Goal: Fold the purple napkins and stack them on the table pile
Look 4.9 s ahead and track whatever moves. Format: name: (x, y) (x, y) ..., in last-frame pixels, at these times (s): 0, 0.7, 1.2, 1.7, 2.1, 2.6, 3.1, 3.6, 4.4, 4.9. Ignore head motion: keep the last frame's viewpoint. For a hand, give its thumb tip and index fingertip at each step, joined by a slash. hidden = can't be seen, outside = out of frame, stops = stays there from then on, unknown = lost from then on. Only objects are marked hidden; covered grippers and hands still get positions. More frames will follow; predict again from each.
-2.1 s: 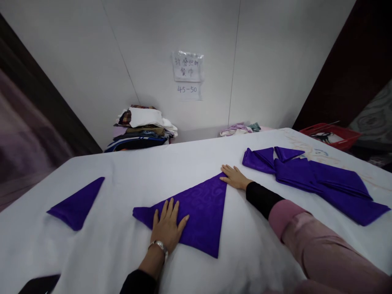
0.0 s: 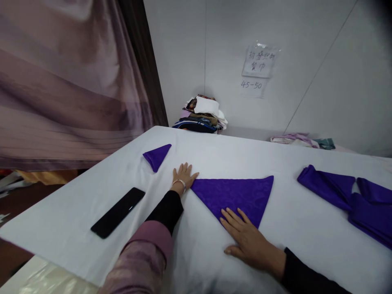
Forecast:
purple cloth napkin: (236, 198) (236, 198) (236, 198) (236, 198) (236, 198) (236, 198) (236, 198) (238, 199) (239, 214) (236, 213)
left hand: (198, 172)/(191, 165) (227, 211)/(226, 194) (212, 190)/(208, 177) (248, 239)/(247, 212) (247, 240)/(247, 213) (235, 217)/(230, 198) (195, 180)/(187, 177) (191, 179)/(188, 178) (185, 219)/(185, 211) unknown

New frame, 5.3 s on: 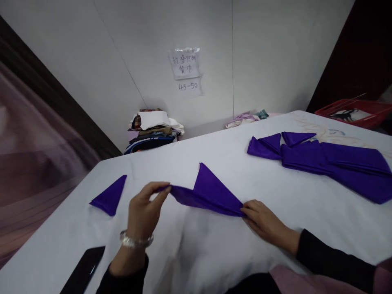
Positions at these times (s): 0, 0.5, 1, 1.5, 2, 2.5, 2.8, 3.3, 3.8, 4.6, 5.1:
purple cloth napkin: (208, 194) (211, 190) (213, 191) (214, 192) (210, 188) (204, 198) (206, 202) stops
left hand: (170, 189)/(168, 186) (199, 159)/(196, 158) (201, 162)/(199, 161) (202, 165)/(201, 162) (199, 165)/(198, 167) (180, 187)/(178, 192) (177, 194)/(176, 194) (177, 194)/(176, 192) (176, 195)/(176, 192) (212, 200)/(204, 187) (203, 199)/(194, 187)
right hand: (246, 217)/(239, 212) (249, 211)/(246, 213) (249, 210)/(246, 212) (249, 210)/(249, 215) (250, 208)/(247, 210) (245, 184)/(243, 186) (248, 175)/(244, 176) (241, 181)/(239, 183) (218, 194)/(213, 183) (207, 208)/(202, 190) (229, 196)/(226, 180)

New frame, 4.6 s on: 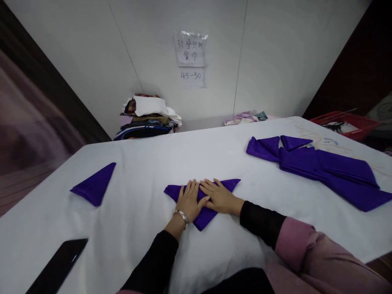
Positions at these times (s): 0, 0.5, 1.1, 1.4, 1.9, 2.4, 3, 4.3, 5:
purple cloth napkin: (202, 200) (202, 200) (202, 200) (202, 200) (200, 174) (202, 190) (216, 205) (220, 202) (216, 203)
left hand: (209, 197)/(200, 183) (199, 195)/(190, 183) (187, 188)/(185, 186) (184, 190)/(183, 188) (178, 191)/(187, 187) (176, 213)/(185, 210) (212, 233)/(225, 224) (211, 206)/(206, 190) (199, 215)/(192, 199)
right hand: (203, 204)/(199, 186) (226, 194)/(223, 177) (228, 185)/(224, 183) (230, 186)/(228, 185) (237, 177)/(231, 179) (224, 203)/(213, 193) (223, 259)/(210, 230) (226, 187)/(230, 190) (225, 185)/(231, 189)

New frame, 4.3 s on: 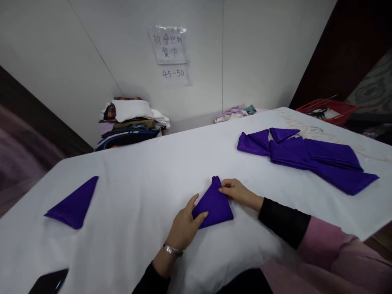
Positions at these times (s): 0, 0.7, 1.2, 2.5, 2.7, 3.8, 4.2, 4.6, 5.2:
purple cloth napkin: (213, 206) (210, 208) (211, 207) (213, 206) (212, 206) (201, 198) (197, 201) stops
left hand: (205, 212)/(198, 194) (192, 224)/(185, 207) (187, 232)/(183, 214) (193, 227)/(194, 221) (189, 226)/(192, 221) (193, 202)/(195, 202) (189, 200)/(188, 198) (177, 205)/(176, 201) (174, 226)/(177, 221)
right hand: (219, 190)/(223, 192) (218, 187)/(224, 190) (217, 186)/(217, 180) (219, 182)/(217, 182) (218, 181)/(215, 180) (222, 189)/(213, 190) (215, 195)/(210, 187) (218, 197)/(213, 189) (218, 195)/(216, 193)

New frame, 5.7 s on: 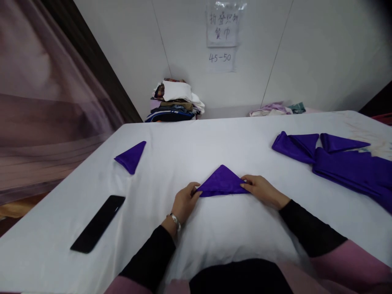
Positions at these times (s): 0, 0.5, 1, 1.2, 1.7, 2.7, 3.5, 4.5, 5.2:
left hand: (200, 191)/(201, 186) (200, 190)/(201, 186) (198, 185)/(200, 184) (198, 185)/(201, 178) (198, 183)/(202, 178) (198, 186)/(202, 183) (202, 183)/(206, 181) (221, 179)/(220, 179) (227, 183)/(228, 170)
right hand: (241, 185)/(240, 183) (241, 184)/(240, 184) (242, 184)/(240, 183) (242, 184)/(240, 184) (242, 184)/(240, 183) (242, 185)/(238, 175) (241, 185)/(237, 176) (242, 185)/(237, 174) (224, 192)/(223, 168)

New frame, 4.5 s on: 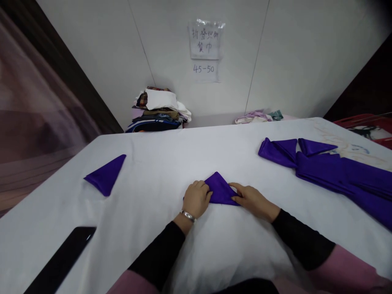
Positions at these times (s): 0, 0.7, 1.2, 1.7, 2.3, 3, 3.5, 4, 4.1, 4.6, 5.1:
left hand: (211, 193)/(210, 193) (218, 196)/(218, 181) (211, 191)/(209, 177) unknown
right hand: (234, 198)/(227, 186) (216, 208)/(212, 181) (225, 212)/(225, 184) unknown

